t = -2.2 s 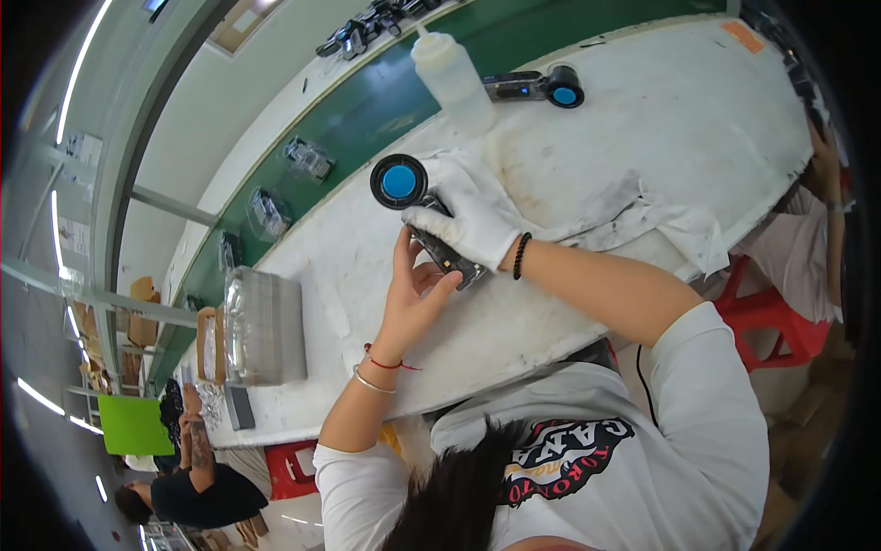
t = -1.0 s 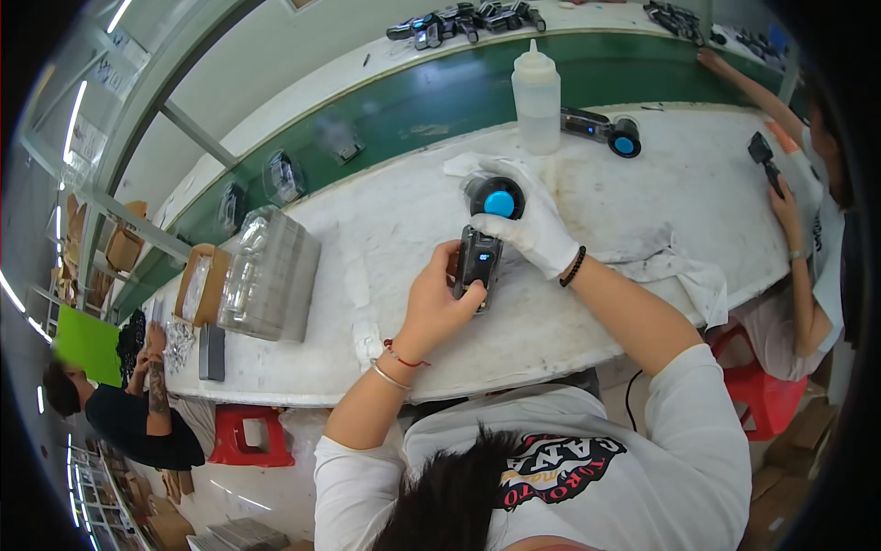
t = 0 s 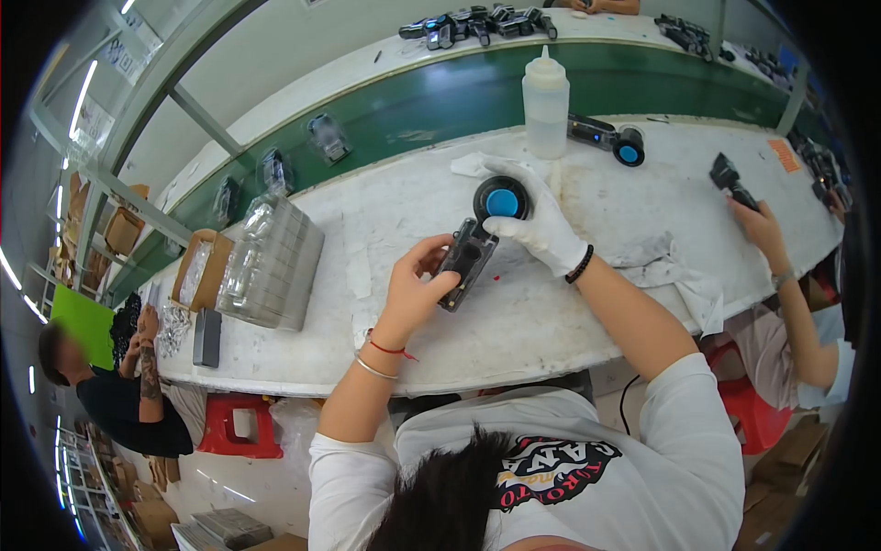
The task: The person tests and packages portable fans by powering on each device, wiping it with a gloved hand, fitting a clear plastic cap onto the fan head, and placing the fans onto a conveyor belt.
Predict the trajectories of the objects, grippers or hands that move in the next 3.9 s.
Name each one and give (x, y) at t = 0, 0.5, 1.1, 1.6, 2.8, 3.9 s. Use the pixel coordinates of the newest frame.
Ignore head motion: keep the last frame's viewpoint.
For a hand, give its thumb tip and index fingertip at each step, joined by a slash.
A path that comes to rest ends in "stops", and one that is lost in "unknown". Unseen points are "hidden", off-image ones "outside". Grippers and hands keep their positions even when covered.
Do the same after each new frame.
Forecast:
black handheld fan with blue hub: (482, 241) (465, 247) (396, 259) (396, 259) (409, 238) (334, 155)
black handheld fan with blue hub: (732, 183) (732, 183) (732, 183) (732, 183) (500, 198) (498, 241)
clear plastic fan cover: hidden hidden (262, 231) (252, 234) (417, 231) (334, 152)
left hand: (454, 274)/(453, 238) (421, 252)/(451, 236) (291, 267)/(268, 248) (244, 262)/(238, 264) (403, 313)/(422, 259) (502, 294)/(472, 226)
right hand: (487, 224)/(492, 163) (490, 198)/(490, 187) (481, 233)/(483, 222) (563, 186)/(560, 141) (474, 222)/(490, 188) (504, 184)/(495, 168)

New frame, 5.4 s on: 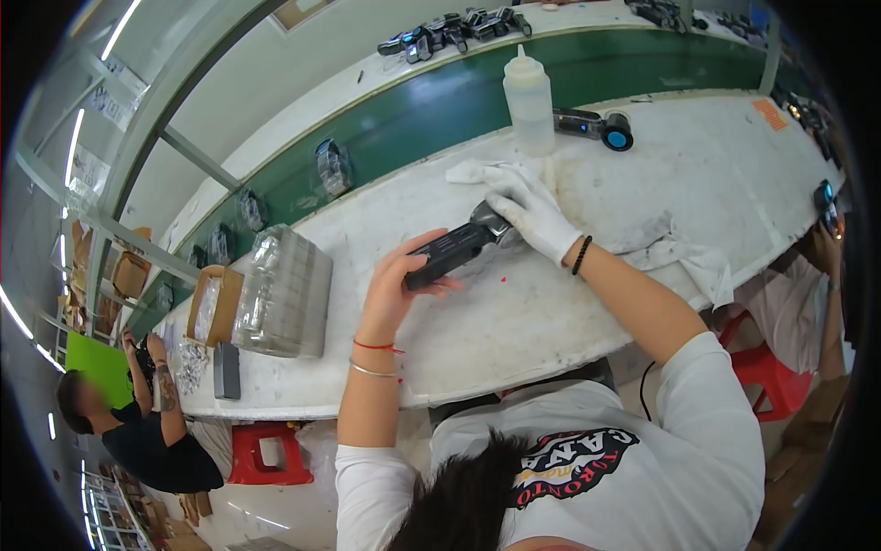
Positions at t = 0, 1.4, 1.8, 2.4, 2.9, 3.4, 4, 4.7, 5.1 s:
black handheld fan with blue hub: (461, 245) (421, 290) (421, 290) (424, 276) (379, 154) (369, 162) (349, 154) (326, 154) (330, 149)
clear plastic fan cover: (264, 285) (267, 270) (258, 243) (428, 271) (378, 149) (368, 160) (348, 151) (323, 149) (328, 146)
left hand: (421, 255)/(443, 232) (270, 307)/(264, 312) (264, 288)/(257, 303) (437, 381)/(452, 329) (395, 192)/(391, 156) (666, 468)/(705, 455) (368, 195)/(361, 184) (362, 179)/(329, 161) (342, 151)/(314, 135)
right hand: (491, 205)/(483, 180) (489, 240)/(490, 234) (488, 245)/(490, 237) stops

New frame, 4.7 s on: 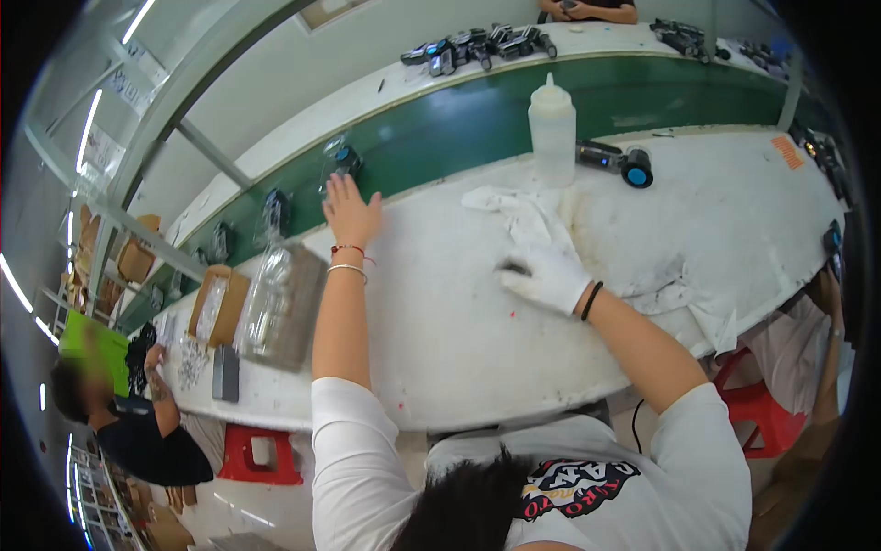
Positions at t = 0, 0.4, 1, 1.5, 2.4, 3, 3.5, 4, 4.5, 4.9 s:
black handheld fan with blue hub: (274, 215) (274, 215) (274, 215) (274, 215) (274, 215) (234, 232) (217, 268) stops
black handheld fan with blue hub: (341, 168) (344, 165) (249, 257) stops
clear plastic fan cover: (273, 212) (273, 212) (273, 212) (273, 212) (273, 212) (232, 229) (215, 266) stops
clear plastic fan cover: (339, 163) (344, 160) (248, 254) stops
left hand: (376, 196)/(343, 175) (358, 165)/(330, 146) (472, 453)/(456, 422) outside (415, 339)/(406, 314) (243, 257)/(235, 244) (261, 271)/(253, 267) stops
right hand: (503, 279)/(503, 271) (505, 279)/(504, 275) (502, 276)/(500, 271) (478, 284)/(478, 273) (504, 270)/(504, 265) (503, 270)/(505, 265) (500, 272)/(506, 260) (498, 262)/(503, 258) (500, 265)/(501, 264) (501, 265)/(500, 270)

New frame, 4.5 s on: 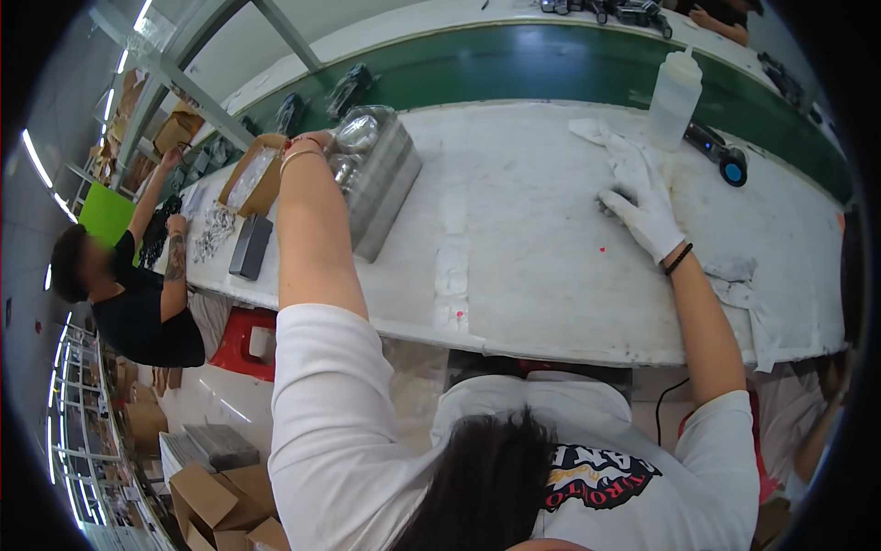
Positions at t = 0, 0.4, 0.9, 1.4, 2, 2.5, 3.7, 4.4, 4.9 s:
black handheld fan with blue hub: hidden hidden hidden hidden (802, 236) (802, 236) (788, 209) (620, 206) (618, 203)
left hand: (322, 140)/(316, 139) (326, 137)/(321, 137) (326, 135)/(324, 136) (327, 132)/(325, 134) (320, 136)/(313, 137) (312, 136)/(299, 142) (524, 84)/outside unknown
right hand: (604, 197)/(602, 197) (605, 197)/(600, 203) (607, 193)/(600, 201) (606, 197)/(601, 202) (609, 201)/(614, 191) (604, 200)/(601, 195) (770, 201)/(774, 189) (599, 216)/(616, 152) (592, 201)/(608, 166)

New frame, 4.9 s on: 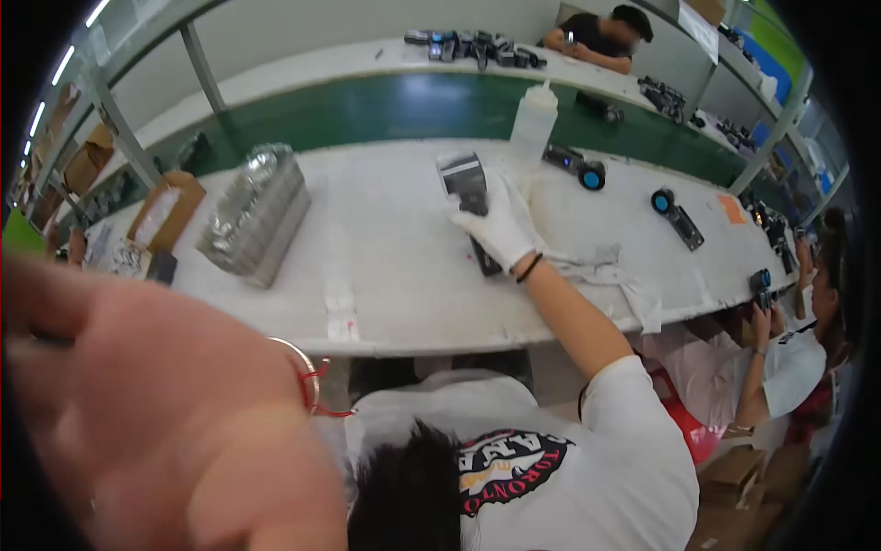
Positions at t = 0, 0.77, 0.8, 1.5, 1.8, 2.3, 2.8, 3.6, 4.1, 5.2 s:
black handheld fan with blue hub: (474, 211) (464, 229) (463, 229) (469, 229) (471, 232) (475, 225) (419, 205) (386, 218) (386, 218) (381, 166)
clear plastic fan cover: (245, 200) (245, 200) (245, 200) (245, 200) (245, 200) (245, 200) (245, 200) (252, 185) (325, 116) (385, 160)
right hand: (453, 212)/(466, 185) (452, 204)/(468, 164) (452, 204)/(468, 164) (492, 176)/(479, 168) (483, 177)/(478, 173) (497, 173)/(481, 166) (483, 181)/(480, 171) (455, 205)/(453, 210) (455, 207)/(454, 206) (669, 224)/(678, 214)

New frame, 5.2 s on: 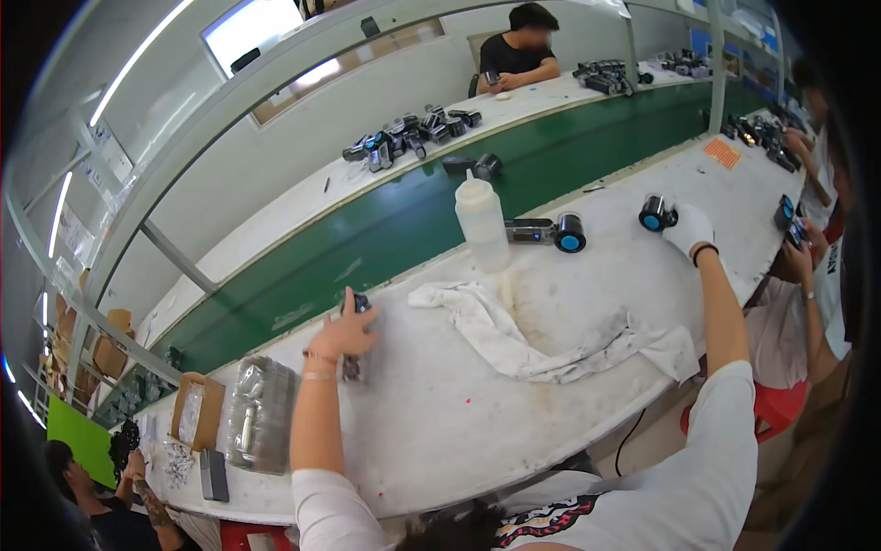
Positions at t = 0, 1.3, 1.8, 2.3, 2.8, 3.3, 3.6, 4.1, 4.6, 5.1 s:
black handheld fan with blue hub: (354, 335) (270, 311) stops
black handheld fan with blue hub: (670, 220) (445, 389) (414, 383) (410, 399) (417, 409) (416, 412) (418, 412) (421, 416) (421, 393) (346, 247)
clear plastic fan cover: (352, 331) (268, 309) stops
clear plastic fan cover: (248, 410) (248, 410) (248, 410) (248, 410) (247, 402) (249, 397) (232, 376) (407, 404) (419, 387) (342, 246)
left hand: (376, 338)/(376, 311) (446, 408)/(456, 396) (358, 394)/(403, 379) (407, 450)/(392, 417) (257, 439)/(247, 420) (264, 432)/(255, 431) (244, 411)/(230, 424) (438, 470)/(433, 432) (451, 466)/(443, 425) (372, 245)/(350, 231)
right hand: (670, 232)/(675, 215) (437, 344)/(427, 318) (439, 335)/(432, 316) (420, 380)/(419, 339) (422, 395)/(412, 347) (425, 398)/(415, 347) (421, 382)/(422, 341) (443, 330)/(436, 312) (442, 322)/(435, 313) (437, 348)/(433, 334)

